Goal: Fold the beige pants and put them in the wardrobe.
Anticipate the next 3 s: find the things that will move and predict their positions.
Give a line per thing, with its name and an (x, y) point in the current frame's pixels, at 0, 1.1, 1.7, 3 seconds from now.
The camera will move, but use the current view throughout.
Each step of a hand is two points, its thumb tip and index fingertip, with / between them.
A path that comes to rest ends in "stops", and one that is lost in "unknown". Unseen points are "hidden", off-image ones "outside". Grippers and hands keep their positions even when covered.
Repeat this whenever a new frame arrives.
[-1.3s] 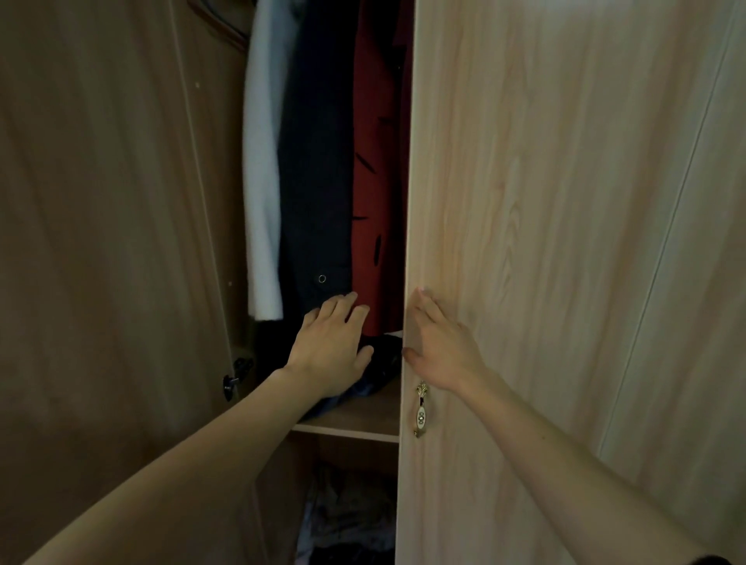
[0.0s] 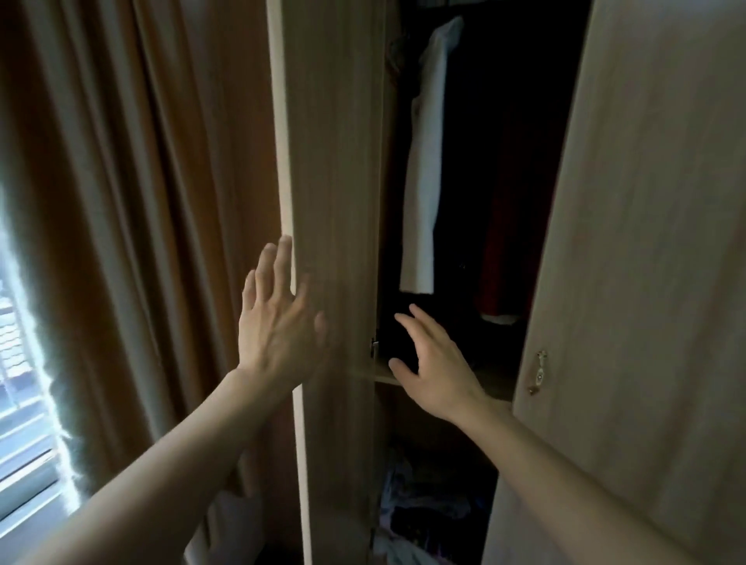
light wood wardrobe door with brass handle: (335, 274) (401, 252) (450, 247) (436, 246)
left hand: (321, 317)/(306, 275) (425, 335)/(429, 291) (525, 323)/(524, 284) (517, 308)/(525, 278)
right hand: (390, 355)/(399, 308) (444, 317)/(458, 287) (582, 338)/(595, 315) (529, 316)/(535, 282)

